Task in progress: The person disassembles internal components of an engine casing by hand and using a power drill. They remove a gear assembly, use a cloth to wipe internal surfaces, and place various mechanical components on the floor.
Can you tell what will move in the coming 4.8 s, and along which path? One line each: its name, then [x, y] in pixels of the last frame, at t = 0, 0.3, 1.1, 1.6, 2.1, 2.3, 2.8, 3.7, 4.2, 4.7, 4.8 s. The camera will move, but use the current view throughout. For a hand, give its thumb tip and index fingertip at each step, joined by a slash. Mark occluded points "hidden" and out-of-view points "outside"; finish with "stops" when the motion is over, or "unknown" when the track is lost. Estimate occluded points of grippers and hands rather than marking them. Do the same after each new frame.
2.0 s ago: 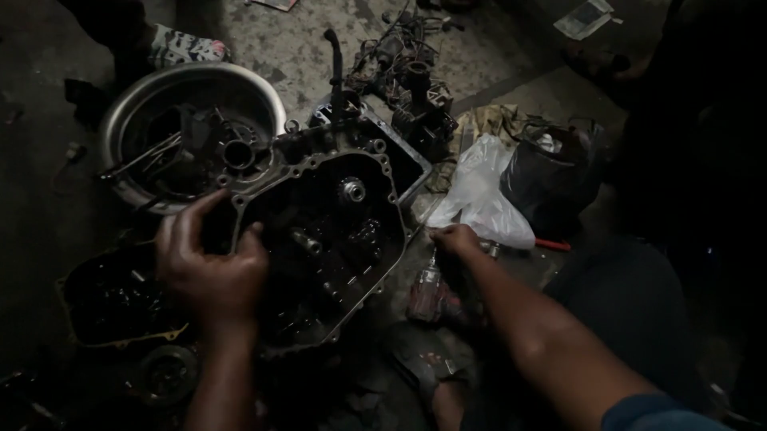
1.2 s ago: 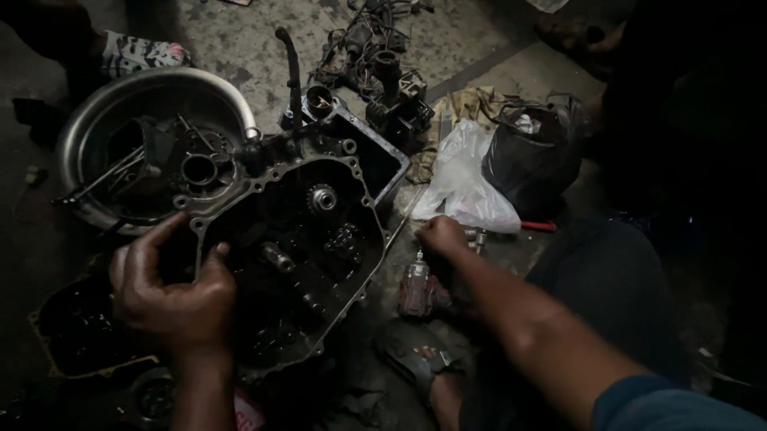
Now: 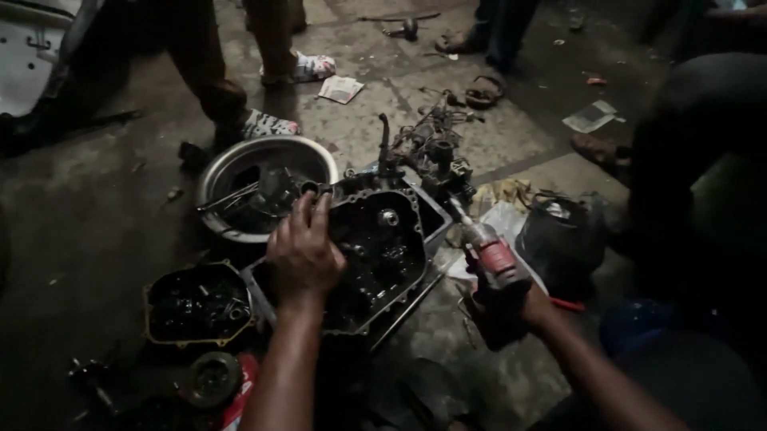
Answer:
red and grey cordless impact drill: [496, 263] [485, 238] [443, 200] [453, 201] [436, 203] [423, 200] [424, 189] [419, 192] [416, 192] [399, 189] [403, 191]
black open engine casing: [369, 255] [369, 251] [365, 262] [378, 265] [379, 263] [377, 264] [381, 267] [381, 269] [383, 267] [372, 266] [371, 263]
left hand: [320, 236]/[323, 194] [328, 233]/[343, 207] [337, 238]/[338, 219] [353, 234]/[352, 219] [353, 237]/[341, 231] [352, 237]/[341, 233] [354, 235]/[342, 238] [355, 236]/[346, 228] [353, 222]/[353, 212] [355, 233]/[355, 217] [354, 231]/[355, 217]
right hand: [485, 291]/[484, 256] [472, 268]/[460, 222] [451, 248]/[415, 196] [452, 228]/[433, 205] [459, 219]/[452, 210] [455, 226]/[440, 198] [438, 213]/[428, 193] [422, 202]/[396, 191] [422, 216]/[405, 191] [423, 211]/[420, 202] [429, 216]/[422, 205]

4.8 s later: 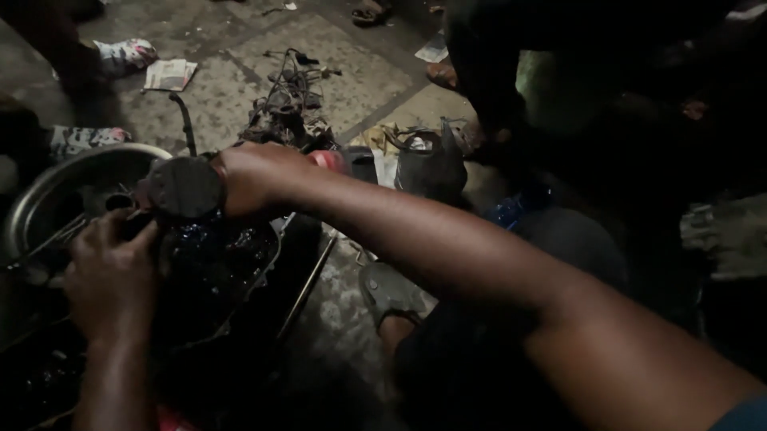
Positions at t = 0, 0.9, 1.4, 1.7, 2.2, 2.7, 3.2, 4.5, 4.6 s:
red and grey cordless impact drill: [187, 188] [168, 192] [162, 205] [172, 192] [170, 205] [162, 201] [166, 205] [167, 198] [173, 208]
black open engine casing: [204, 273] [204, 283] [197, 284] [204, 279] [205, 288] [192, 284] [197, 286] [204, 276] [205, 279]
left hand: [164, 247]/[161, 231] [156, 259]/[149, 236] [155, 256]/[150, 242] [136, 266]/[145, 236] [148, 281]/[147, 240] [152, 260]/[143, 242] [153, 258]/[146, 239] [150, 268]/[145, 236] [147, 266]/[147, 235]
right hand: [228, 206]/[224, 195] [213, 205]/[208, 190] [213, 210]/[212, 190] [218, 205]/[220, 194] [222, 213]/[215, 200] [219, 210]/[200, 195] [216, 216]/[201, 197] [214, 208]/[220, 196] [225, 213]/[221, 194]

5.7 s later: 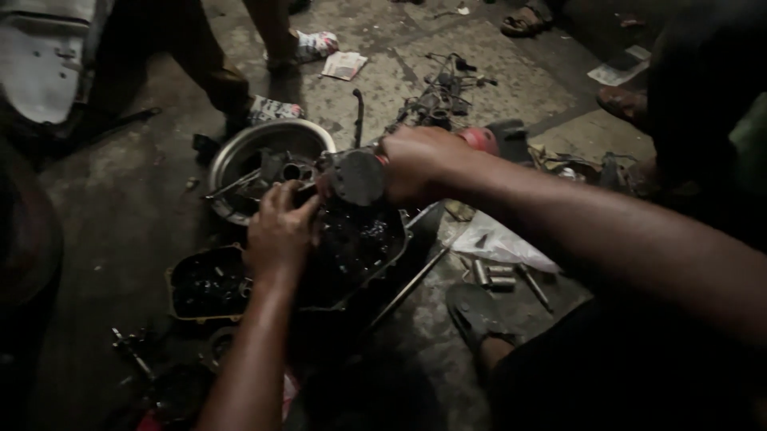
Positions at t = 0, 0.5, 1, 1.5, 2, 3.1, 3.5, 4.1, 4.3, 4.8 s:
red and grey cordless impact drill: [355, 177] [336, 186] [374, 169] [382, 218] [363, 322] [460, 316] [468, 317] [472, 328] stops
black open engine casing: [350, 245] [353, 243] [335, 247] [331, 235] [338, 234] [318, 233] [319, 236] stops
left hand: [317, 222]/[318, 198] [321, 220]/[319, 197] [308, 213]/[308, 191] [312, 225]/[315, 189] [301, 226]/[308, 194] [292, 216]/[279, 201] [291, 218]/[279, 205] [280, 222]/[276, 199] [263, 228]/[259, 198] [265, 225]/[264, 201]
right hand: [388, 194]/[391, 180] [395, 198]/[397, 184] [380, 196]/[374, 184] [386, 258]/[364, 211] [433, 317]/[396, 259] [492, 314]/[489, 306] [488, 297]/[491, 296] [461, 291]/[468, 288] [457, 293]/[464, 290] [439, 281]/[452, 282]

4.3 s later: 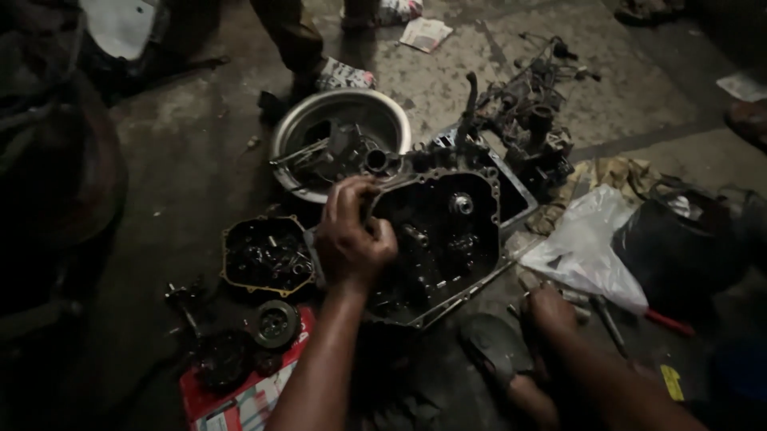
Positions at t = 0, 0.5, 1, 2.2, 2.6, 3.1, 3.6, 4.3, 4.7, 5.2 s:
black open engine casing: [431, 245] [433, 243] [429, 243] [416, 257] [429, 252] [431, 252] [422, 252] [430, 251] [428, 254] [436, 247]
small metal key wrench: hidden hidden [550, 212] [381, 192] hidden hidden hidden hidden hidden hidden
left hand: [367, 221]/[371, 189] [368, 218]/[373, 192] [369, 214]/[372, 191] [383, 203]/[383, 196] [391, 210]/[387, 205] [390, 211]/[385, 201] [372, 229]/[366, 193] [387, 215]/[380, 203] [385, 210]/[378, 194] [392, 208]/[392, 202]
right hand: [528, 308]/[535, 305] [511, 292]/[524, 295] [542, 208]/[549, 213] [392, 223]/[380, 173] [418, 201]/[393, 180] [406, 199]/[393, 174] [400, 211]/[371, 193] [408, 213]/[386, 195] [410, 206]/[381, 191] [438, 202]/[432, 191]

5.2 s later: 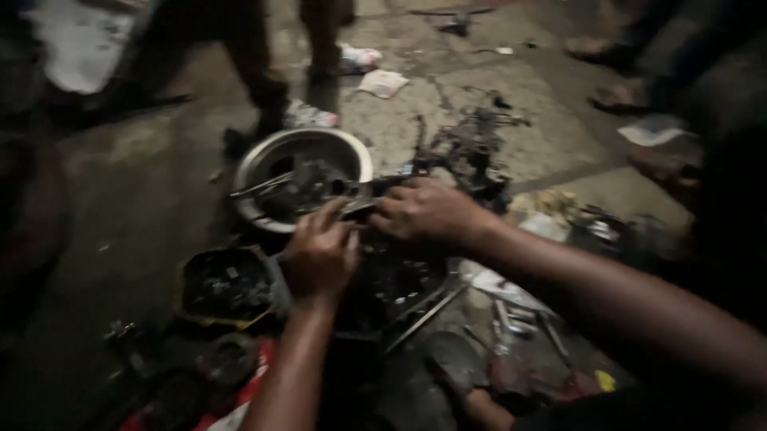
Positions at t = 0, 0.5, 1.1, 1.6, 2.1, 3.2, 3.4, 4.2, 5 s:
black open engine casing: [393, 269] [380, 276] [391, 266] [389, 273] [395, 271] [387, 271] [385, 275] [383, 269] [379, 280]
small metal key wrench: hidden hidden hidden hidden hidden hidden hidden [372, 190] [363, 237]
left hand: [353, 234]/[353, 229] [344, 240]/[343, 213] [355, 239]/[348, 228] [350, 236]/[344, 224] [353, 231]/[351, 220] [355, 231]/[343, 204] [352, 232]/[341, 208] [327, 231]/[333, 214] [323, 237]/[333, 220]
right hand: [394, 229]/[388, 219] [368, 226]/[365, 212] [376, 226]/[377, 213] [371, 240]/[356, 225] [379, 231]/[372, 218] [377, 230]/[368, 220] [376, 229]/[373, 220] [389, 198]/[384, 187] [380, 248]/[364, 236]

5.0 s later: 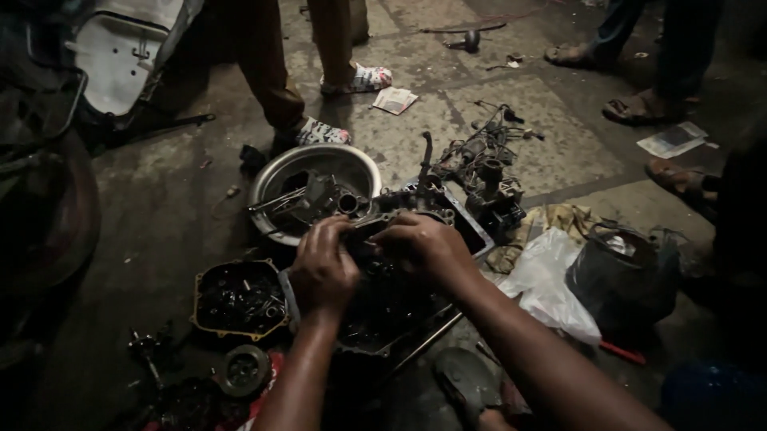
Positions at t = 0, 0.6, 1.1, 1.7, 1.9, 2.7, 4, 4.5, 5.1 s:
black open engine casing: [389, 285] [388, 282] [399, 278] [394, 284] [398, 287] [389, 279] [383, 271] [394, 277] [402, 273]
left hand: [335, 242]/[346, 225] [338, 243]/[347, 227] [360, 249]/[359, 233] [357, 250]/[354, 236] [362, 253]/[358, 242] [352, 253]/[344, 240] [346, 253]/[346, 236] [354, 245]/[359, 233] [360, 246]/[365, 241]
right hand: [391, 253]/[376, 241] [395, 231]/[371, 223] [389, 235]/[372, 227] [384, 237]/[365, 229] [392, 236]/[372, 230] [389, 260]/[376, 237] [404, 281]/[397, 237] [381, 274]/[402, 244] [389, 270]/[405, 245]

